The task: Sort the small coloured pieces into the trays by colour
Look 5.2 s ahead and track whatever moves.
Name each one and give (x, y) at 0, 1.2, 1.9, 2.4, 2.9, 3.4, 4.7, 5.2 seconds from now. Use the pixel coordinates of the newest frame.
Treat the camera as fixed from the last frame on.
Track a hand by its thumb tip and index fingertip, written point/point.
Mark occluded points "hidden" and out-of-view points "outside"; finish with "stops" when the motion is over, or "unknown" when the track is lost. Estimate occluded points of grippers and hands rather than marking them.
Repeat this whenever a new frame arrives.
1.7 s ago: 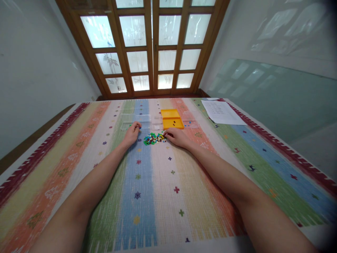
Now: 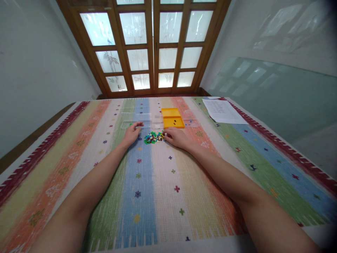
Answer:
left hand: (141, 128)/(144, 124) (143, 135)/(151, 135) (152, 141)/(159, 136) (152, 139)/(156, 140) (151, 138)/(155, 139) (150, 136)/(153, 137) (146, 134)/(149, 135) (147, 134)/(150, 135)
right hand: (164, 137)/(163, 136) (165, 136)/(163, 136) (168, 132)/(166, 131) (167, 129)/(166, 128) (163, 126)/(161, 122) (166, 126)/(164, 126) (165, 133)/(165, 134) (164, 129)/(162, 125)

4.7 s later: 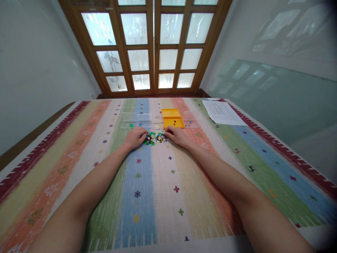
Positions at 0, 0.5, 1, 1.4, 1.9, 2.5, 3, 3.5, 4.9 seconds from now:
right hand: (165, 134)/(165, 135) (164, 130)/(162, 125) (166, 126)/(163, 121) (168, 133)/(165, 133) (166, 134)/(163, 135) (165, 135)/(163, 136) (164, 135)/(163, 136) (166, 130)/(165, 129) (166, 134)/(164, 135)

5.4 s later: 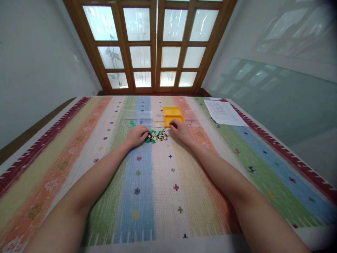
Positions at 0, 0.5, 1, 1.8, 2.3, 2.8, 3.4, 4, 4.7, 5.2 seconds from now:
small brown piece: (170, 125) (175, 120) (168, 120) stops
small green piece: hidden hidden hidden (146, 127) (132, 122) (134, 121) hidden hidden hidden hidden
small black piece: hidden hidden hidden hidden hidden hidden hidden (168, 128) (175, 121) (176, 123)
left hand: (148, 133)/(150, 134) (148, 133)/(150, 134) (153, 136)/(157, 133) (145, 129)/(148, 127) (130, 123)/(133, 121) (132, 124)/(135, 120) (142, 127)/(145, 126) stops
right hand: (171, 126)/(169, 126) (177, 121)/(175, 119) (168, 128)/(165, 128) (169, 129)/(166, 129) (169, 130)/(165, 129) (168, 130)/(165, 130) (166, 132)/(165, 132) (169, 129)/(168, 130) (178, 122)/(174, 121) (168, 133)/(163, 135)

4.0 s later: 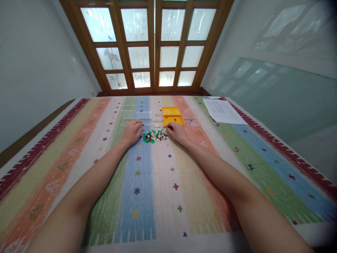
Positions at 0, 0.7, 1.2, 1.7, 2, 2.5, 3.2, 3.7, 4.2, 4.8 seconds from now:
small black piece: (167, 128) (174, 121) stops
left hand: (141, 128)/(145, 127) (142, 129)/(145, 128) (142, 129)/(145, 128) (142, 129)/(145, 128) (144, 130)/(147, 130) (148, 134)/(151, 134) (148, 135)/(152, 135) (148, 134)/(152, 132) (152, 133)/(154, 131) (152, 133)/(152, 133)
right hand: (168, 128)/(167, 129) (177, 121)/(173, 120) (167, 132)/(163, 134) (168, 129)/(167, 131) (172, 124)/(171, 124) (176, 121)/(174, 121) (179, 118)/(178, 118) (177, 121)/(175, 120) (164, 130)/(162, 129) (166, 127)/(165, 127)

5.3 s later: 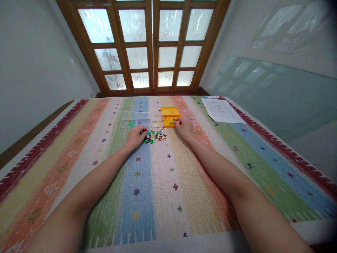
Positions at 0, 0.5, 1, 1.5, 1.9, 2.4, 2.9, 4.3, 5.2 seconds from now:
small white piece: hidden hidden hidden (146, 132) (142, 126) (138, 120) (142, 121) (148, 123) (148, 123)
left hand: (146, 132)/(147, 132) (144, 132)/(146, 132) (148, 136)/(149, 135) (147, 133)/(146, 134) (141, 127)/(142, 127) (139, 122)/(139, 121) (141, 122)/(142, 122) (150, 129)/(152, 130) (147, 129)/(147, 132)
right hand: (175, 120)/(175, 122) (174, 123)/(173, 124) (173, 124)/(172, 125) (172, 125)/(170, 127) (170, 126)/(169, 128) (168, 128)/(167, 130) (168, 129)/(167, 131) (167, 129)/(166, 131) (155, 140)/(149, 137)

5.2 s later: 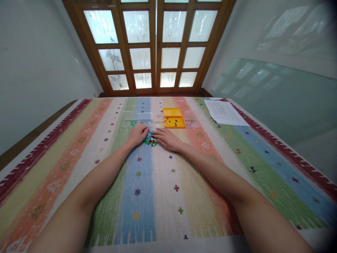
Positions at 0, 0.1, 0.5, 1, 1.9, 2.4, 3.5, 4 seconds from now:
left hand: (149, 129)/(149, 133) (149, 129)/(148, 133) (149, 129)/(148, 133) (149, 129)/(148, 133) (149, 131)/(149, 134) (159, 147)/(162, 132) (157, 137)/(161, 134) (157, 137)/(160, 134)
right hand: (156, 141)/(151, 138) (156, 141)/(151, 138) (158, 139)/(154, 137) (156, 141)/(151, 140) (193, 121)/(189, 118) (182, 123)/(178, 123) (167, 134)/(167, 135) (178, 123)/(177, 122)

